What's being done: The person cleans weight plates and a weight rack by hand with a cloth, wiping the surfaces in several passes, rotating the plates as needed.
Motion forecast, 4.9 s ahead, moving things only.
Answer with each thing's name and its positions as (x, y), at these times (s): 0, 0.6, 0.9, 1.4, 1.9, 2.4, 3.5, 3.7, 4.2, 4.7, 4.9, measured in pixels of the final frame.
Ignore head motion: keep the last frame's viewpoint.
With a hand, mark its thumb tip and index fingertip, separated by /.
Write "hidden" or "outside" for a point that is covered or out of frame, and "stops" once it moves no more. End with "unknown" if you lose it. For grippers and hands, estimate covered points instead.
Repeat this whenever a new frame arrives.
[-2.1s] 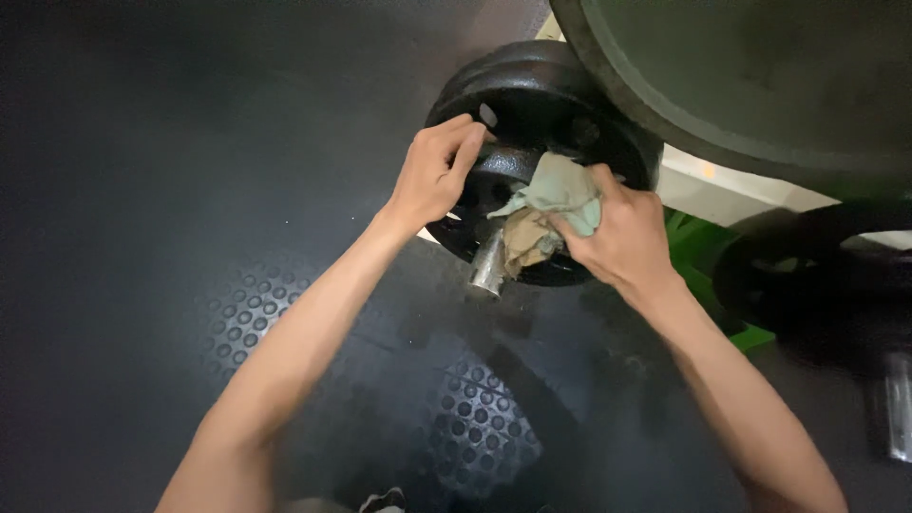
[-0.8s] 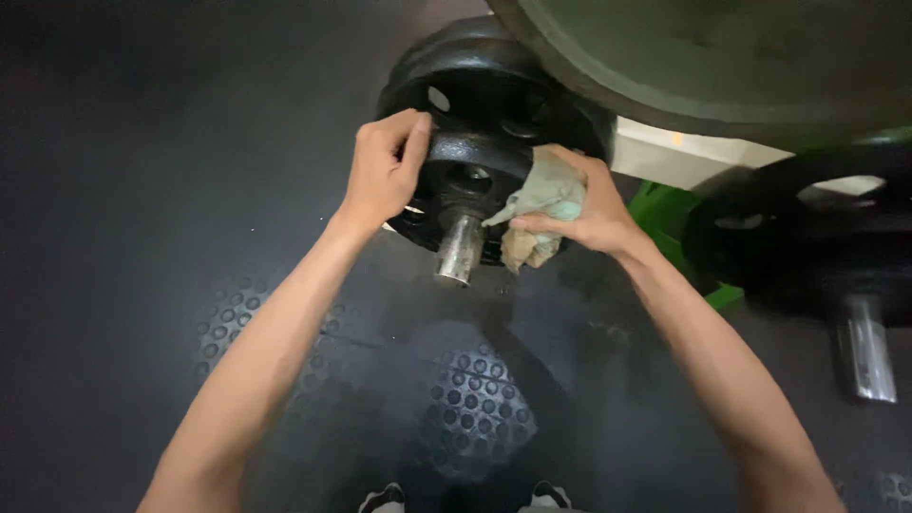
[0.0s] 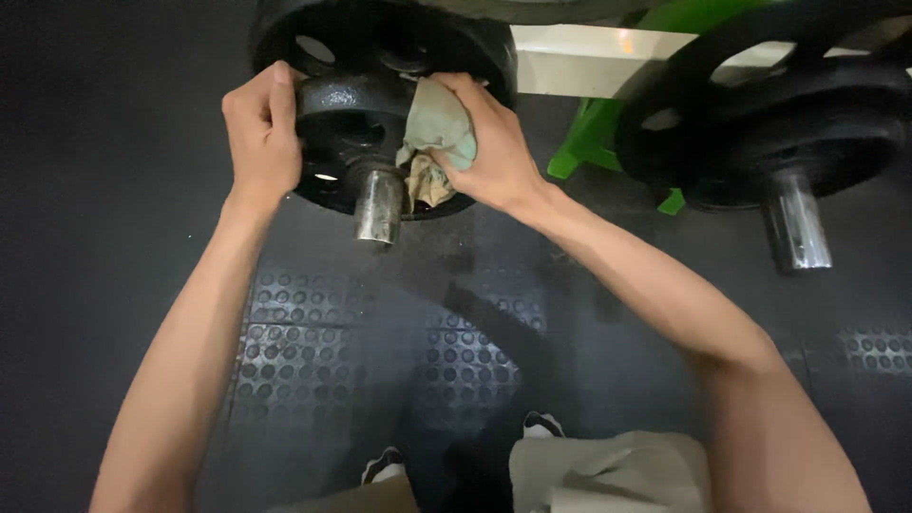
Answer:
pale green cleaning cloth: (436, 140) (445, 149) (443, 140) (423, 120) (434, 135) (501, 111) (462, 127) (472, 106) (394, 125) (390, 117) (418, 120)
small black weight plate: (365, 143) (368, 145) (366, 144) (387, 141) (350, 137) (397, 146) (385, 138) (381, 136) (360, 136) (363, 133) (365, 129)
left hand: (284, 71)/(296, 101) (278, 63)/(299, 85) (279, 61)/(301, 80) unknown
right hand: (423, 154)/(427, 85) (431, 169)/(415, 119) (432, 176)/(414, 96) (420, 156)/(421, 70) (436, 137)/(423, 100) (527, 74)/(501, 63) (443, 136)/(452, 61) (457, 125)/(491, 34) (397, 160)/(401, 85) (396, 102)/(386, 22) (431, 132)/(397, 48)

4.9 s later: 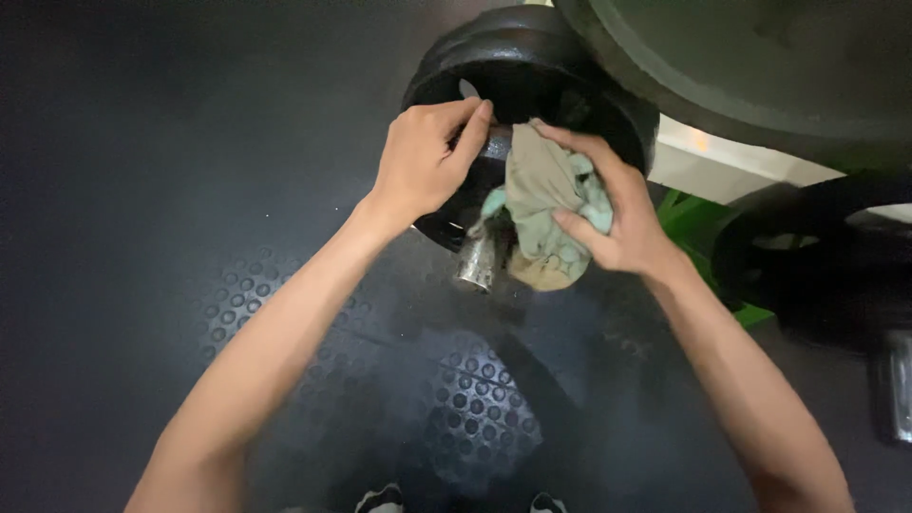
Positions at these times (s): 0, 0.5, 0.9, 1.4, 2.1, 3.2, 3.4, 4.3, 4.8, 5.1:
pale green cleaning cloth: (549, 204) (553, 227) (539, 205) (576, 227) (586, 242) (559, 278) (583, 231) (578, 239) (563, 273) (571, 252)
small black weight plate: (493, 197) (491, 194) (490, 193) (505, 196) (506, 198) (512, 200) (507, 200) (504, 202) (514, 199) (506, 199)
right hand: (555, 217)/(554, 136) (589, 223)/(621, 164) (540, 213)/(581, 134) (573, 239)/(577, 209) (542, 236)/(590, 162) (579, 247)/(582, 218) (575, 208)/(595, 160) (572, 214)/(589, 174) (569, 235)/(592, 204) (553, 218)/(599, 177)

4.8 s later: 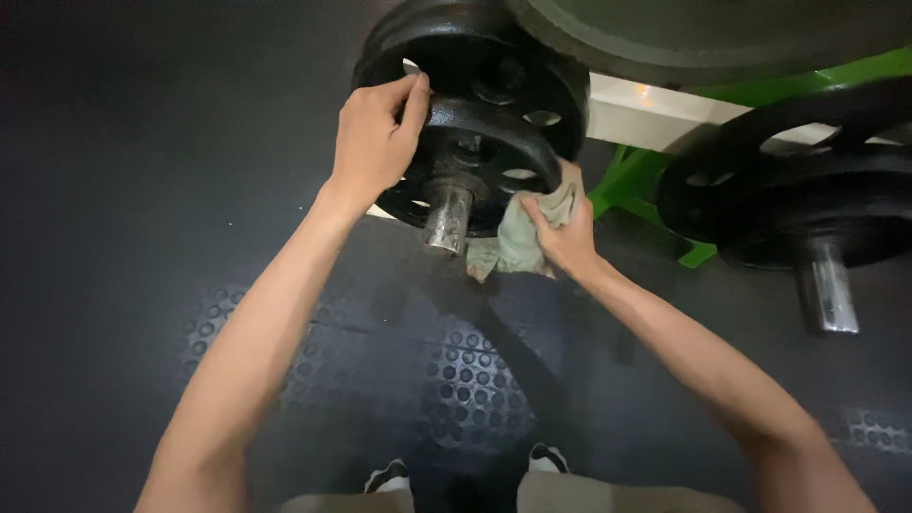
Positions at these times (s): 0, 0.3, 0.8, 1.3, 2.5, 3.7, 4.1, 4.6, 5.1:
pale green cleaning cloth: (524, 232) (528, 211) (544, 190) (539, 214) (506, 221) (511, 193) (520, 203) (534, 221) (534, 197)
left hand: (427, 81)/(426, 101) (418, 84)/(414, 106) (407, 86)/(400, 114) (406, 84)/(402, 109) (401, 83)/(398, 121) (395, 83)/(395, 123) (395, 84)/(405, 117) (395, 84)/(399, 121) (371, 100)/(388, 122)
right hand: (524, 197)/(541, 165) (507, 182)/(542, 138) (530, 228)/(537, 183) (508, 267)/(478, 263) (502, 211)/(492, 188) (515, 170)/(532, 121) (515, 190)/(539, 134) (558, 190)/(556, 147) (560, 131)/(554, 120)

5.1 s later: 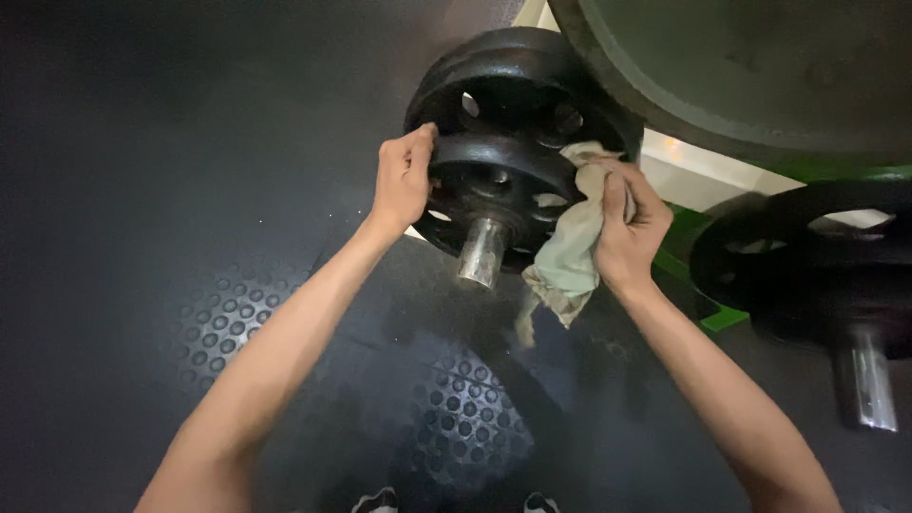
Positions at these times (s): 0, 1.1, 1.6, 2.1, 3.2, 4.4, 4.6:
pale green cleaning cloth: (573, 242) (550, 234) (560, 236) (556, 238) (559, 241) (573, 255) (568, 257)
left hand: (425, 127)/(436, 149) (513, 174)/(498, 131) (515, 173)/(497, 134) (515, 172)/(501, 135) (489, 162)/(474, 130) stops
right hand: (609, 182)/(602, 169) (534, 222)/(579, 159) (545, 200)/(573, 190) (553, 205)/(577, 189) (551, 217)/(569, 187) (573, 228)/(596, 162) (555, 226)/(584, 170)

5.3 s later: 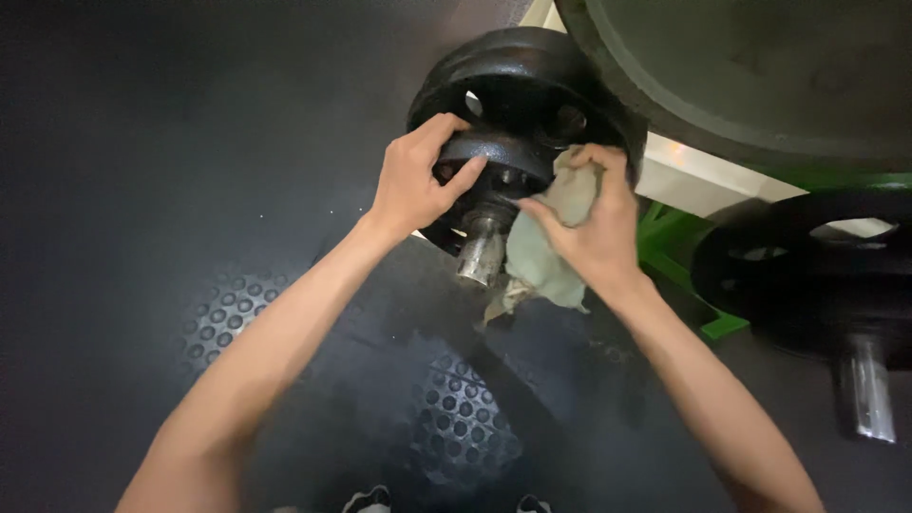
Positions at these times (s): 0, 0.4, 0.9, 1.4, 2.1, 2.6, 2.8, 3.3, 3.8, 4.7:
pale green cleaning cloth: (549, 239) (563, 231) (578, 236) (556, 228) (549, 262) (564, 243) (557, 238) (552, 246) (554, 258) (554, 228)
left hand: (483, 159)/(468, 131) (481, 159)/(467, 129) (482, 158)/(466, 128) (480, 159)/(464, 131) (482, 157)/(466, 130) (467, 156)/(453, 135) (464, 157)/(450, 138) (465, 156)/(450, 135) (459, 153)/(450, 138) (411, 181)/(404, 154)
right hand: (537, 201)/(602, 160) (536, 241)/(589, 175) (599, 201)/(614, 193) (527, 236)/(588, 162) (536, 247)/(580, 214) (561, 218)/(590, 181) (554, 216)/(578, 179) (556, 229)/(591, 193) (564, 225)/(581, 210) (550, 208)/(575, 186)

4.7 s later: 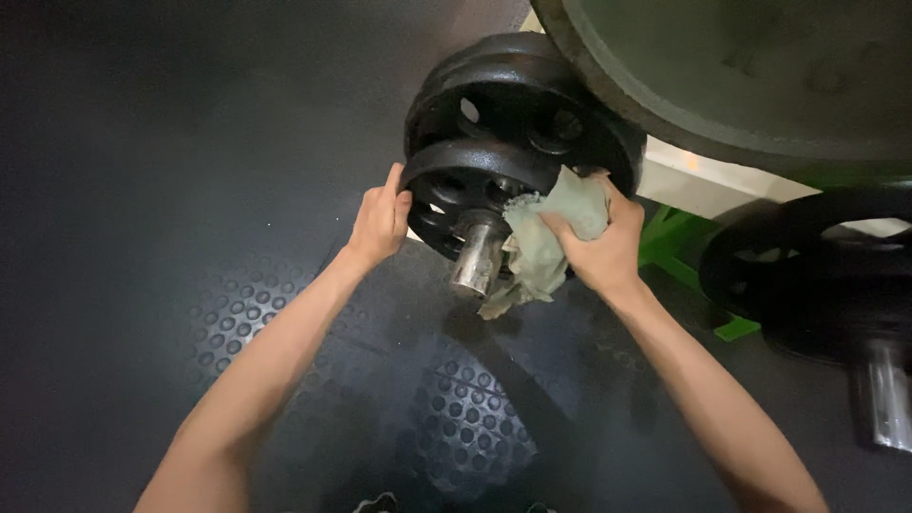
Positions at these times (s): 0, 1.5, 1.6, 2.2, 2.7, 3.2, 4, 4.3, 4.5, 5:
pale green cleaning cloth: (550, 235) (552, 241) (557, 245) (556, 252) (556, 270) (558, 256) (509, 214) (508, 215) (530, 226) (553, 261)
small black weight plate: (482, 208) (496, 209) (498, 209) (500, 213) (502, 210) (495, 211) (485, 214) (488, 217) (492, 214) (505, 210)
left hand: (409, 191)/(402, 164) (467, 142)/(462, 146) (467, 142)/(462, 147) (466, 140)/(460, 148) (466, 141)/(459, 149) (420, 146)/(430, 166) (492, 165)/(494, 140) (487, 155)/(494, 142) (478, 151)/(492, 141) (489, 162)/(495, 139)
right hand: (545, 215)/(571, 192) (541, 221)/(566, 183) (547, 228)/(560, 195) (547, 237)/(594, 196) (547, 250)/(562, 217) (556, 240)/(601, 185) (503, 195)/(523, 136) (508, 192)/(527, 147) (534, 203)/(559, 167) (572, 232)/(603, 194)

